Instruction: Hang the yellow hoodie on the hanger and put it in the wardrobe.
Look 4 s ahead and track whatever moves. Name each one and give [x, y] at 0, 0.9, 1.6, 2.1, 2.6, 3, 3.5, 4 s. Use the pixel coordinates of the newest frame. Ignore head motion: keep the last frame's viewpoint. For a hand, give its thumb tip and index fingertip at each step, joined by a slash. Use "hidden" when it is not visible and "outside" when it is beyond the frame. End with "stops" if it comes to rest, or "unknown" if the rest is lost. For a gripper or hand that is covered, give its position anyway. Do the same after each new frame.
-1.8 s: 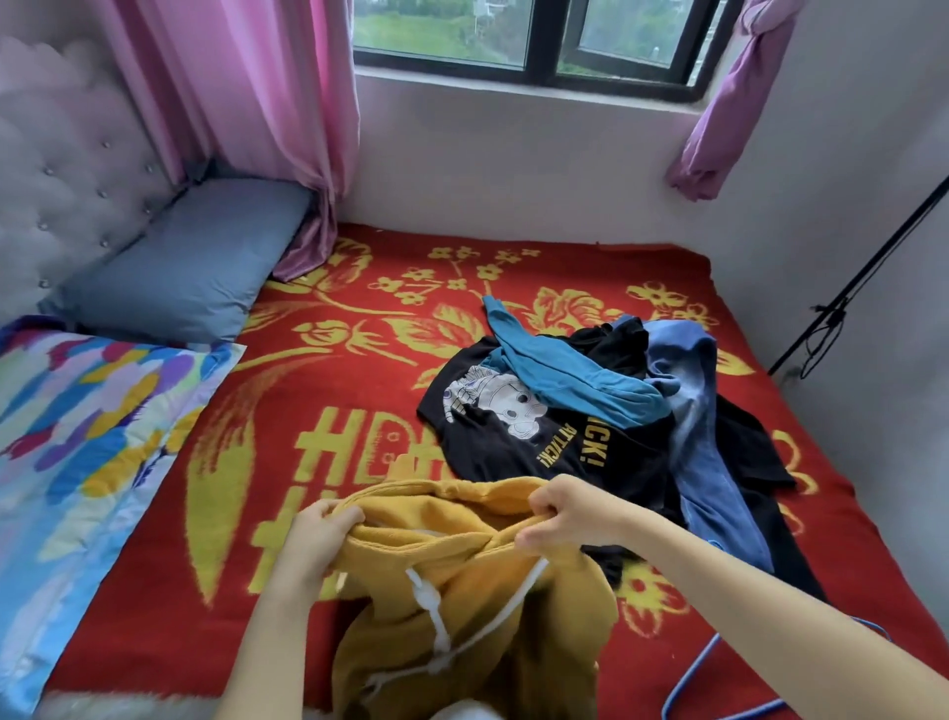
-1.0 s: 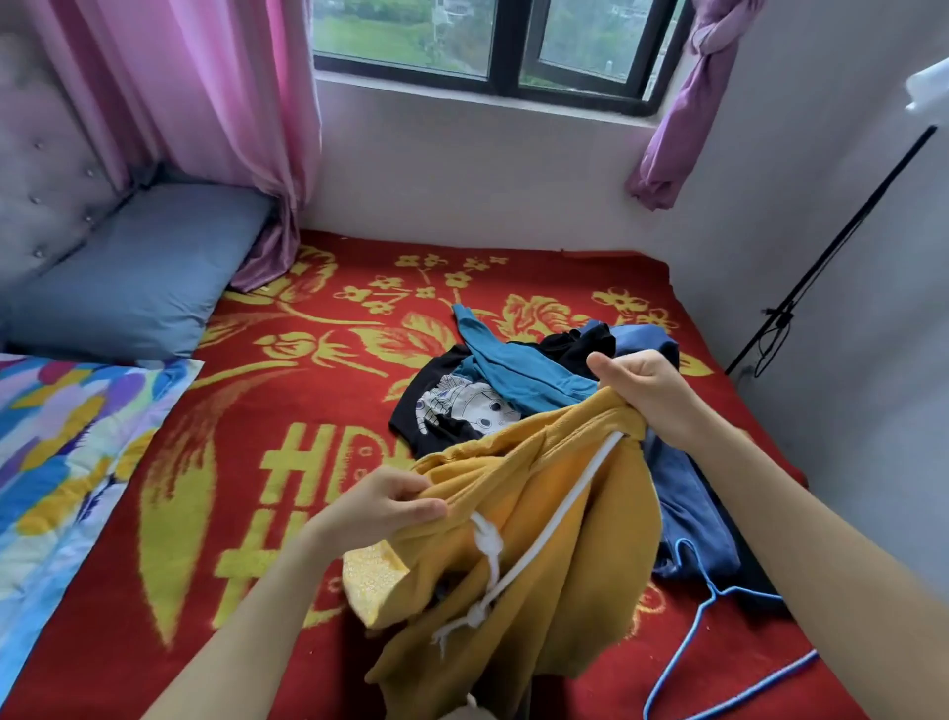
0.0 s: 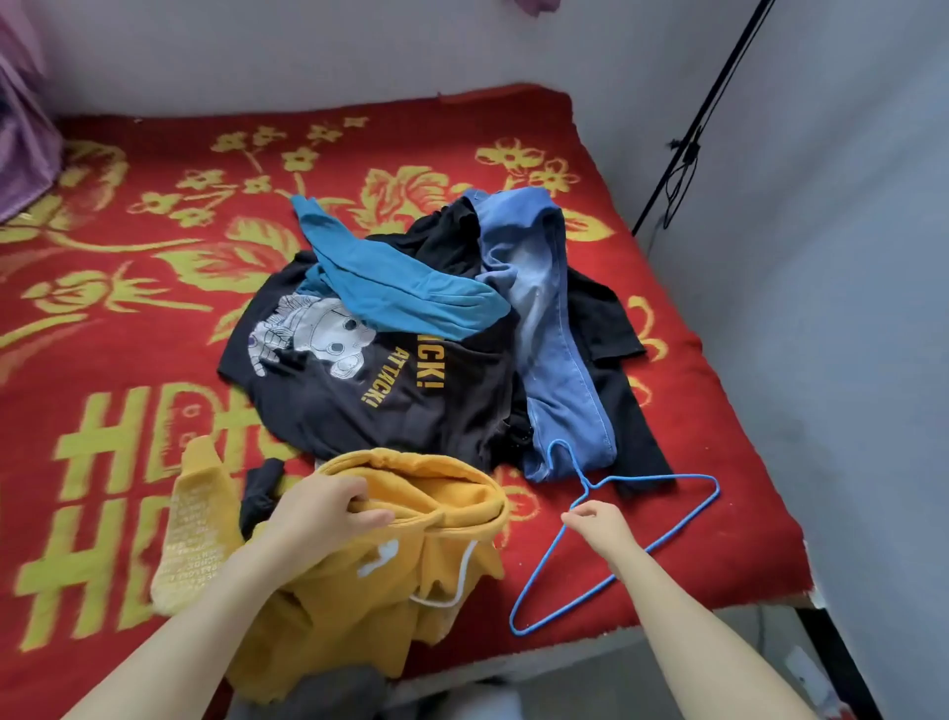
yellow hoodie: [356, 579] [412, 526] [363, 595] [245, 676] [110, 665] [56, 626] outside outside
blue wire hanger: [611, 527] [607, 524] [571, 399] [395, 472] [332, 458] [353, 401] [387, 394] [293, 311]
left hand: [396, 504]/[353, 511] [417, 517]/[396, 526] [374, 531]/[349, 548] [269, 568]/[259, 571] outside/[21, 429] outside outside outside
right hand: [559, 520]/[563, 520] [575, 495]/[588, 486] [545, 353]/[582, 380] [337, 438]/[374, 484] [329, 373]/[322, 440] [364, 299]/[357, 362] [397, 290]/[375, 343] [298, 180]/[281, 266]

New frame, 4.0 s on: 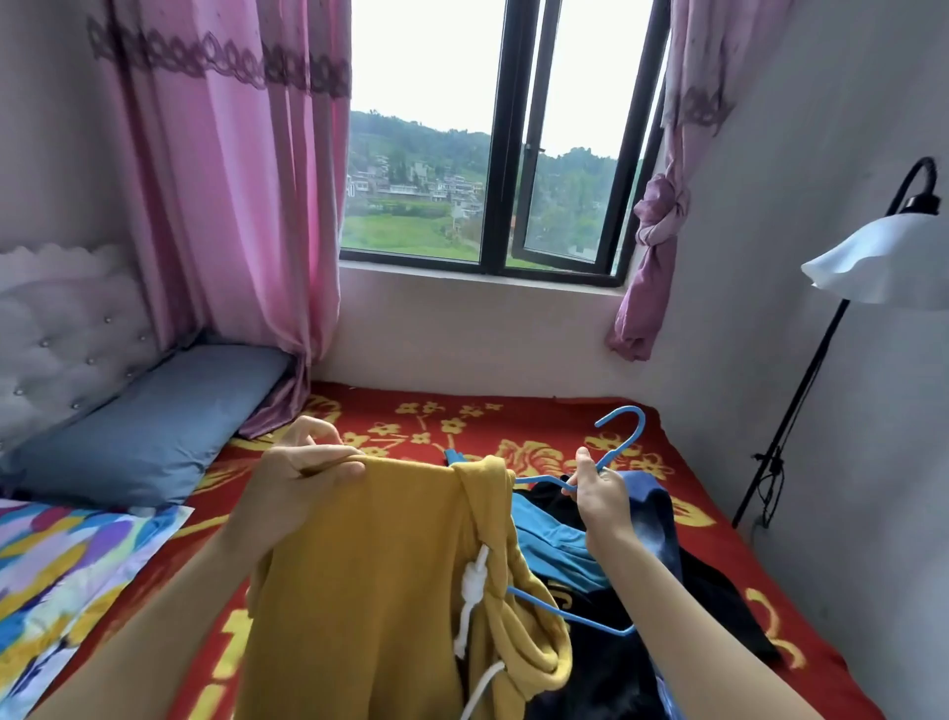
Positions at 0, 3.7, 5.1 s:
yellow hoodie: [385, 594] [402, 552] outside
blue wire hanger: [560, 512] [405, 366] outside
left hand: [359, 469]/[367, 450] [335, 362]/[295, 375] unknown
right hand: [581, 445]/[569, 484] [520, 379]/[562, 413] outside

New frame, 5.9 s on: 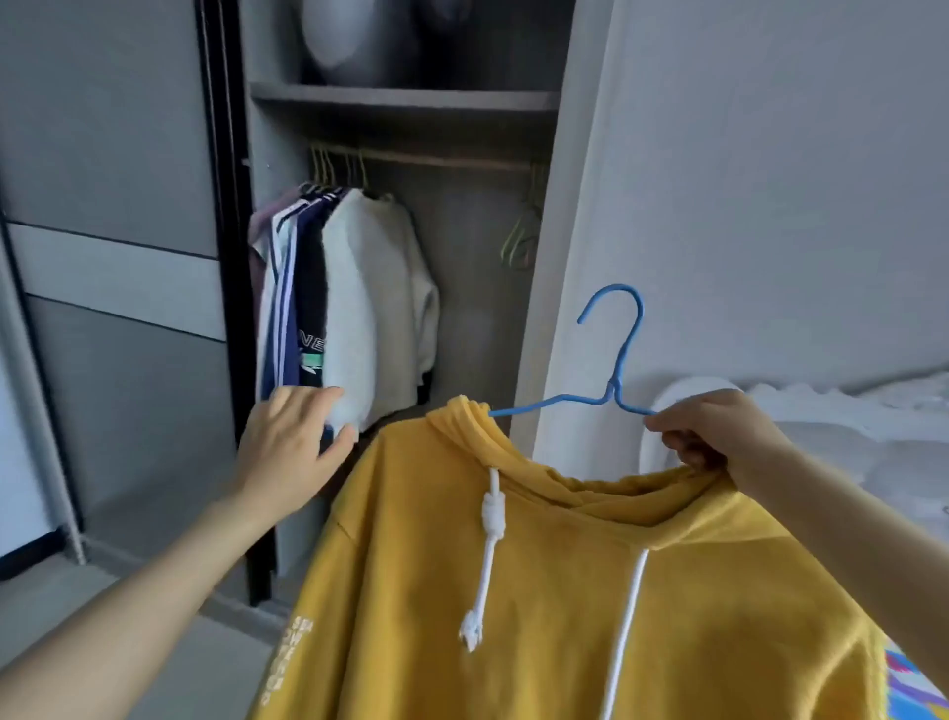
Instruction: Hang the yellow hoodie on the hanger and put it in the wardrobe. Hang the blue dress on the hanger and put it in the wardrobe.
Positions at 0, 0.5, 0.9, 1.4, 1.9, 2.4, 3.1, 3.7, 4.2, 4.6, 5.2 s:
yellow hoodie: [571, 609] [464, 502] [427, 377] [397, 284] [390, 254] [370, 278] [359, 280] [359, 280] [359, 280] [359, 280] hidden
blue wire hanger: [608, 401] [454, 354] [432, 261] [420, 183] [385, 174] [366, 187] [363, 192] [363, 192] [363, 192] hidden hidden
purple wire hanger: hidden hidden [520, 223] [520, 223] [520, 223] [520, 223] [520, 223] [515, 203] [457, 226] [484, 318] [619, 560]
left hand: [348, 419]/[332, 400] [236, 397]/[231, 389] [259, 313]/[253, 295] [260, 243]/[249, 220] [252, 260]/[231, 219] [252, 257]/[232, 215] [392, 269]/[389, 246] [389, 284]/[386, 260] [398, 302]/[393, 257] [434, 353]/[446, 319] [590, 516]/[645, 528]
right hand: [645, 430]/[665, 437] [470, 375]/[477, 370] [424, 280]/[422, 275] [407, 193]/[402, 191] [385, 185]/[378, 182] [364, 198]/[362, 206] [506, 228]/[527, 222] [519, 228]/[527, 219] [485, 253]/[482, 242] [501, 323]/[516, 330] outside

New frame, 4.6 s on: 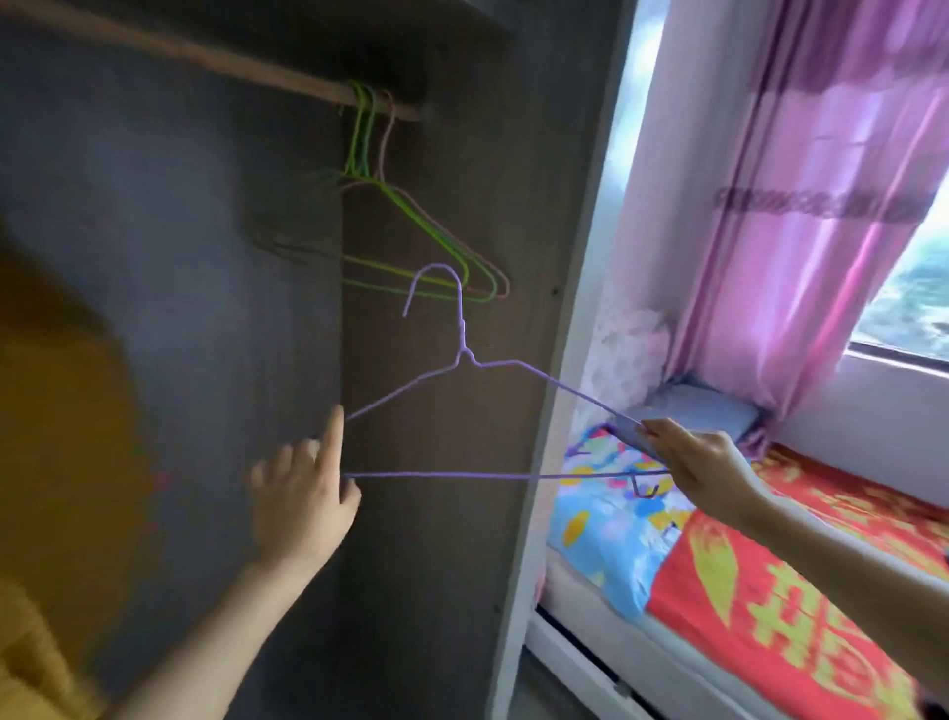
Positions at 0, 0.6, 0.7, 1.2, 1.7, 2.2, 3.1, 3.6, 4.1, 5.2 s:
purple wire hanger: [472, 408] outside outside hidden hidden hidden hidden outside outside [928, 621]
left hand: [337, 515]/[326, 434] outside/[924, 567] outside unknown
right hand: [647, 424]/[634, 422] outside outside unknown

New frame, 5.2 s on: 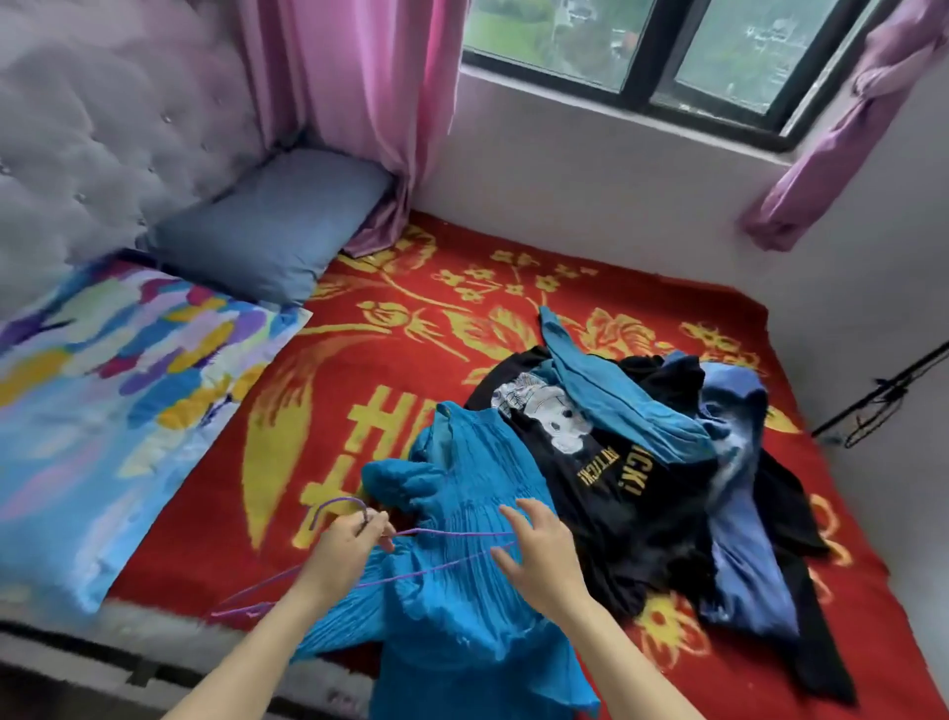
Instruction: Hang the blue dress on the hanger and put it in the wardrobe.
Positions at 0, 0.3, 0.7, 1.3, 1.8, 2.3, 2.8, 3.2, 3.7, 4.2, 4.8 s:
purple wire hanger: [378, 557] [461, 558] [567, 538] [570, 508] [523, 488] [509, 470] [512, 424] [480, 498] [420, 560] [418, 506] [456, 476]
blue dress: [467, 564] [467, 564] [467, 564] [467, 564] [467, 564] [472, 560] [478, 542] [455, 544] [445, 569] [444, 574] [429, 530]
left hand: [380, 515]/[393, 540] [470, 526]/[474, 511] [418, 538]/[421, 543] [403, 489]/[398, 490] [415, 477]/[415, 454] [416, 515]/[414, 516] [450, 497]/[428, 496] [450, 505]/[423, 503] [400, 556]/[368, 567] [349, 508]/[376, 548] [330, 406]/[348, 396]
right hand: [492, 539]/[502, 496] [488, 540]/[508, 562] [563, 525]/[551, 492] [568, 489]/[588, 458] [548, 482]/[538, 465] [522, 472]/[513, 471] [519, 447]/[522, 461] [490, 470]/[478, 486] [392, 569]/[415, 540] [398, 535]/[415, 510] [448, 466]/[466, 474]

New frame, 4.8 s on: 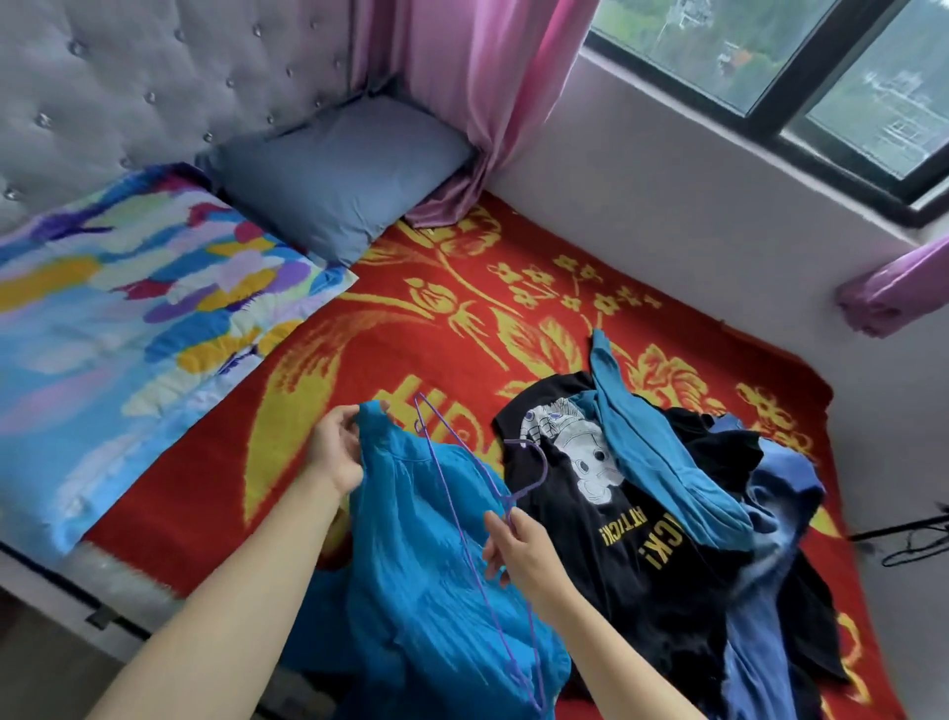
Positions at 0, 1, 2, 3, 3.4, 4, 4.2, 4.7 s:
purple wire hanger: [489, 534] [777, 354] outside [679, 98] [690, 44] [647, 44] outside [817, 49]
blue dress: [437, 572] [438, 441] [499, 438] [568, 409] [567, 403] [571, 398] [574, 386] [591, 406]
left hand: [365, 410]/[387, 405] [550, 135]/[578, 111] outside [432, 12]/outside [424, 39]/outside [361, 27]/outside outside outside
right hand: [482, 518]/[502, 537] [846, 336]/[804, 317] [831, 345]/[769, 341] [920, 260]/outside [893, 296]/outside [944, 257]/outside [914, 262]/outside [897, 302]/outside

